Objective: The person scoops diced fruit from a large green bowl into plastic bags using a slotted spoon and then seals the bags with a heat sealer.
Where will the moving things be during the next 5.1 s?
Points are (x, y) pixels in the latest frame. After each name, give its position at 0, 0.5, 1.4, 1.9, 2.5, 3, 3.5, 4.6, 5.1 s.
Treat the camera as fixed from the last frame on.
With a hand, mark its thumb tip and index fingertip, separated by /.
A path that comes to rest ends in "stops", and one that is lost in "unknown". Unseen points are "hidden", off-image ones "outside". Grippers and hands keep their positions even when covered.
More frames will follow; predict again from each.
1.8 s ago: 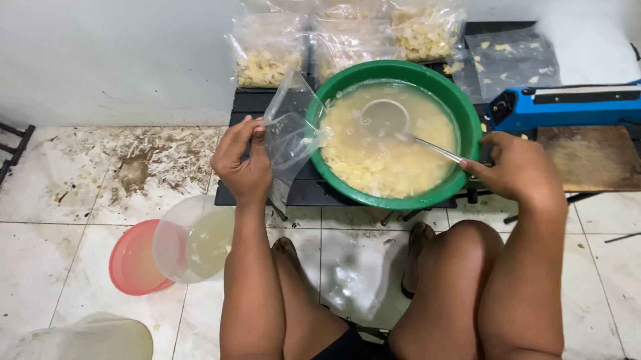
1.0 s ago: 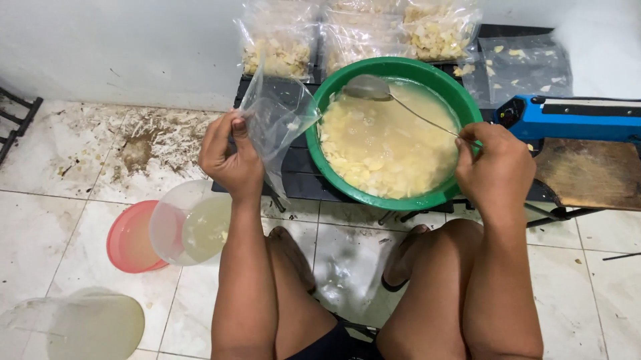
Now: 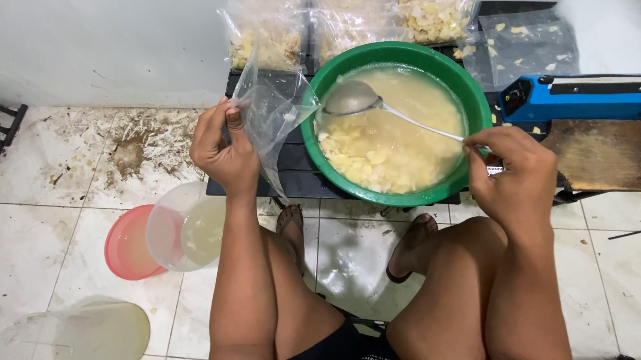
metal strainer ladle: (389, 109) (383, 129) (445, 174) (421, 177) (409, 138) (433, 120) (456, 111) (418, 124) (404, 121)
right hand: (474, 152)/(470, 142) (469, 156)/(463, 144) (567, 218)/(575, 214) (535, 214)/(530, 208) (500, 167)/(501, 157) (513, 155)/(515, 145) (521, 139)/(523, 129) (471, 148)/(481, 140) (451, 145)/(459, 137)

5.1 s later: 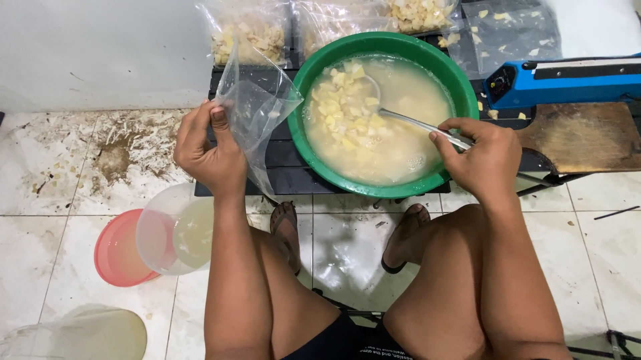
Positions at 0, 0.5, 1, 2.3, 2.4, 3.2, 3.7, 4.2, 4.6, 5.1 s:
scoop of diced yellow fruit: (351, 93) (349, 90) (348, 91) (350, 93) (349, 92) (351, 95) (358, 95) stops
right hand: (438, 135)/(446, 127) (439, 131)/(442, 123) (434, 129)/(437, 122) (439, 131)/(443, 122) (438, 130)/(442, 122) (443, 132)/(446, 124) (453, 133)/(456, 126) stops

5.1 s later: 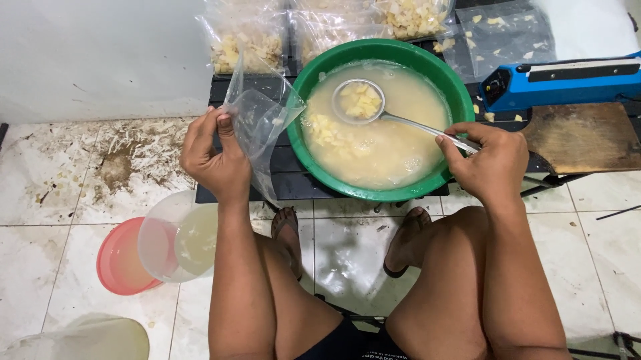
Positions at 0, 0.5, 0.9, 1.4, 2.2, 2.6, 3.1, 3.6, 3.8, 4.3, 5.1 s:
metal strainer ladle: (391, 117) (408, 90) (421, 65) (416, 68) (412, 73) (410, 71) (405, 82) (401, 87) (410, 79) (409, 80) (400, 86)
scoop of diced yellow fruit: (360, 101) (376, 68) (391, 35) (386, 38) (378, 42) (376, 36) (371, 51) (367, 59) (377, 52) (374, 48) (361, 54)
right hand: (445, 139)/(454, 131) (464, 123)/(471, 114) (476, 111)/(486, 108) (470, 112)/(478, 108) (471, 117)/(476, 105) (469, 119)/(478, 106) (467, 122)/(475, 115) (460, 128)/(470, 118) (468, 126)/(479, 115) (470, 125)/(477, 119) (463, 124)/(474, 119)

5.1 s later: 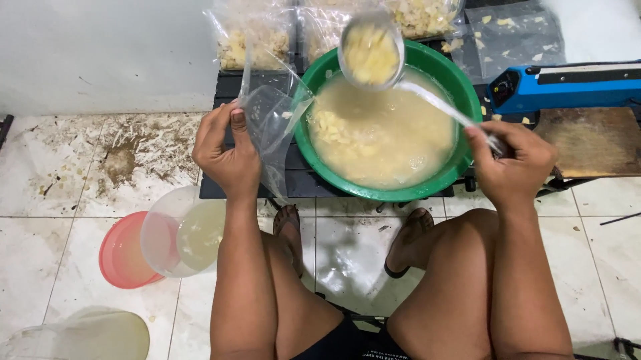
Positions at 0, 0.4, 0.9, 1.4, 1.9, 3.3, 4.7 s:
metal strainer ladle: (409, 87) (432, 66) (445, 64) (460, 58) (436, 74) (420, 95) (413, 103)
scoop of diced yellow fruit: (371, 54) (401, 28) (417, 24) (433, 20) (405, 36) (388, 71) (379, 80)
right hand: (471, 126)/(482, 121) (491, 124)/(501, 123) (501, 121)/(508, 127) (510, 121)/(517, 130) (495, 126)/(507, 128) (483, 130)/(498, 128) (476, 134)/(493, 132)

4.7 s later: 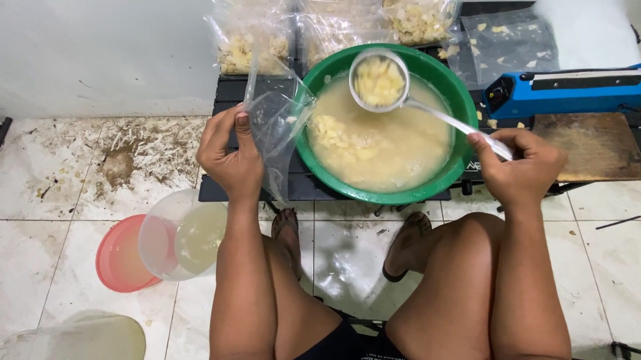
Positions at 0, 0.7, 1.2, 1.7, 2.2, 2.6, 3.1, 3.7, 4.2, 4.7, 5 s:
metal strainer ladle: (414, 104) (428, 94) (418, 109) (414, 94) (412, 85) (405, 94) (422, 84) (415, 108) (417, 96) (428, 90) (406, 115)
scoop of diced yellow fruit: (380, 81) (393, 70) (385, 91) (380, 70) (380, 59) (369, 69) (385, 61) (383, 84) (385, 65) (394, 52) (373, 95)
left hand: (246, 113)/(243, 105) (247, 113)/(245, 108) (249, 114)/(246, 107) (247, 110)/(245, 104) (244, 110)/(242, 102) (241, 108)/(240, 102) (246, 105)/(243, 97) (258, 102)/(255, 95) (257, 102)/(254, 98) (252, 103)/(253, 101) (254, 105)/(255, 103)
right hand: (477, 135)/(493, 133) (490, 130)/(505, 133) (477, 137)/(497, 136) (474, 131)/(495, 132) (472, 126)/(494, 130) (467, 134)/(489, 136) (495, 116)/(525, 118) (473, 146)/(492, 143) (475, 138)/(490, 138) (488, 136)/(499, 139) (463, 144)/(483, 143)

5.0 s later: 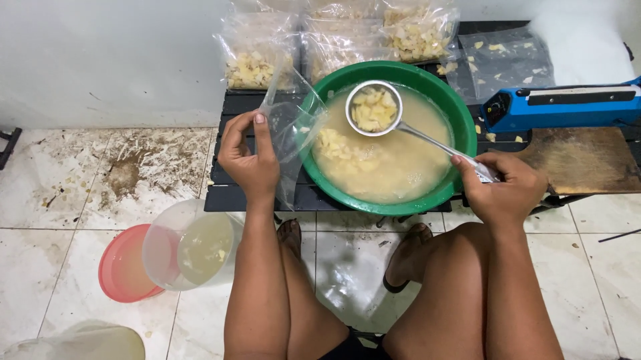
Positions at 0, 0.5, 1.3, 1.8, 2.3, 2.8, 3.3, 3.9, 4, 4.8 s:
clear plastic bag: (290, 126) (290, 126) (292, 125) (294, 124) (295, 124) (295, 124) (297, 127) (304, 128) (308, 129) (296, 140)
metal strainer ladle: (406, 128) (408, 127) (427, 105) (419, 111) (416, 115) (416, 120) (414, 121) (414, 111) (410, 106) (360, 118)
scoop of diced yellow fruit: (374, 109) (377, 108) (395, 67) (387, 81) (384, 87) (385, 97) (383, 99) (378, 87) (370, 83) (313, 120)
left hand: (261, 118)/(263, 116) (259, 117)/(261, 113) (262, 117)/(264, 114) (264, 117)/(265, 114) (265, 115)/(266, 113) (266, 118)/(266, 114) (268, 118)/(269, 115) (278, 118)/(277, 114) (281, 119)/(280, 113) (284, 118)/(282, 111)
right hand: (460, 156)/(479, 155) (465, 158)/(484, 154) (483, 147)/(494, 154) (475, 151)/(490, 154) (472, 152)/(489, 153) (473, 157)/(491, 155) (471, 161)/(486, 167) (485, 156)/(492, 149) (486, 148)/(496, 137) (447, 117)/(456, 102)

